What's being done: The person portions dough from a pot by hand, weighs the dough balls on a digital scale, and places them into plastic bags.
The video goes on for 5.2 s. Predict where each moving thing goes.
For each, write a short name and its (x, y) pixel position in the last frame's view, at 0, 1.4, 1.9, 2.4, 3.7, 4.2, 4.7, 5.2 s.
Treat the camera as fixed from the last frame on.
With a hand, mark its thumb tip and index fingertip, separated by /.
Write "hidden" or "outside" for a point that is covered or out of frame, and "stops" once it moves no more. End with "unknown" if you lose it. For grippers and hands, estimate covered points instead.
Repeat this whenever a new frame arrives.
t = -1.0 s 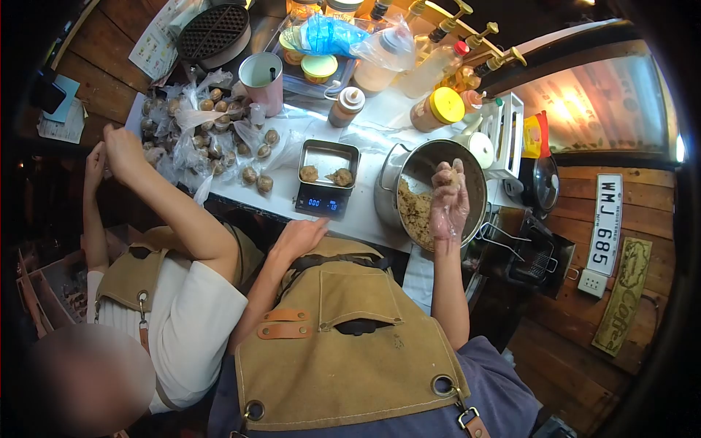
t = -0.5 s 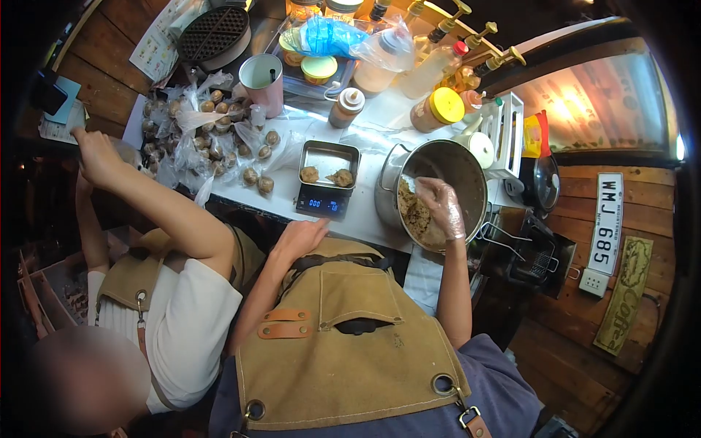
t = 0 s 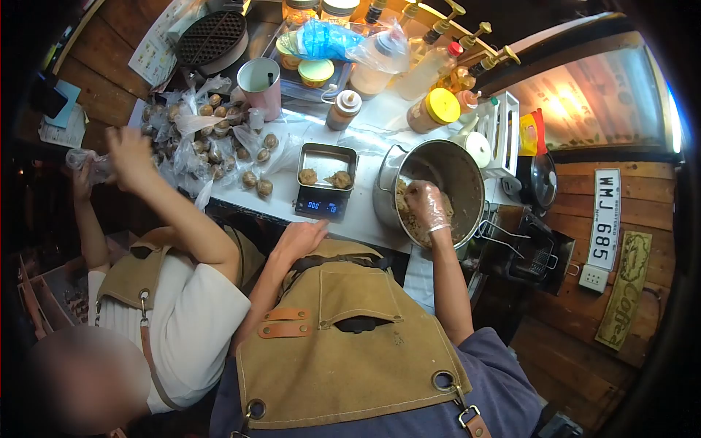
brown dough ball: hidden (433, 201) (435, 204) (430, 195) (311, 155) stops
right hand: (411, 194)/(411, 189) (462, 186)/(446, 194) (461, 191)/(454, 181) (443, 183)/(441, 174) (337, 154)/(340, 147) (329, 162)/(331, 155) (321, 162)/(322, 154) (330, 156)/(331, 150)

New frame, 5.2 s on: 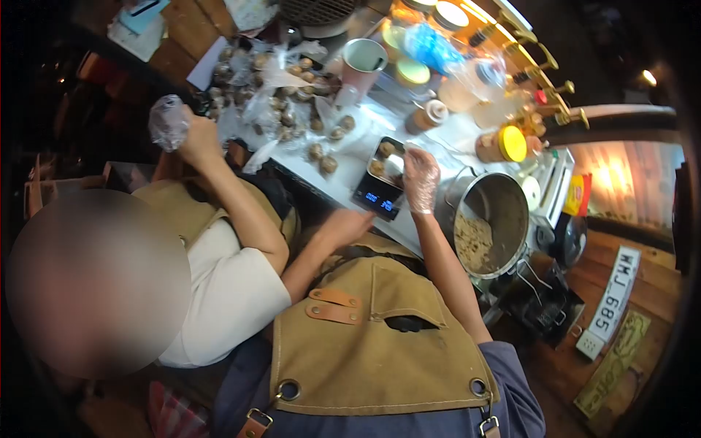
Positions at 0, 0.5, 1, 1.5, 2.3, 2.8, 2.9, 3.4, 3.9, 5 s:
right hand: (408, 157)/(411, 152) (407, 157)/(410, 153) (420, 151)/(421, 145) (492, 233)/(495, 226) (469, 238)/(475, 238) (489, 242)/(488, 242) (486, 243)/(487, 244) (487, 241)/(488, 242) (486, 242)/(488, 241) (493, 243)/(494, 244)

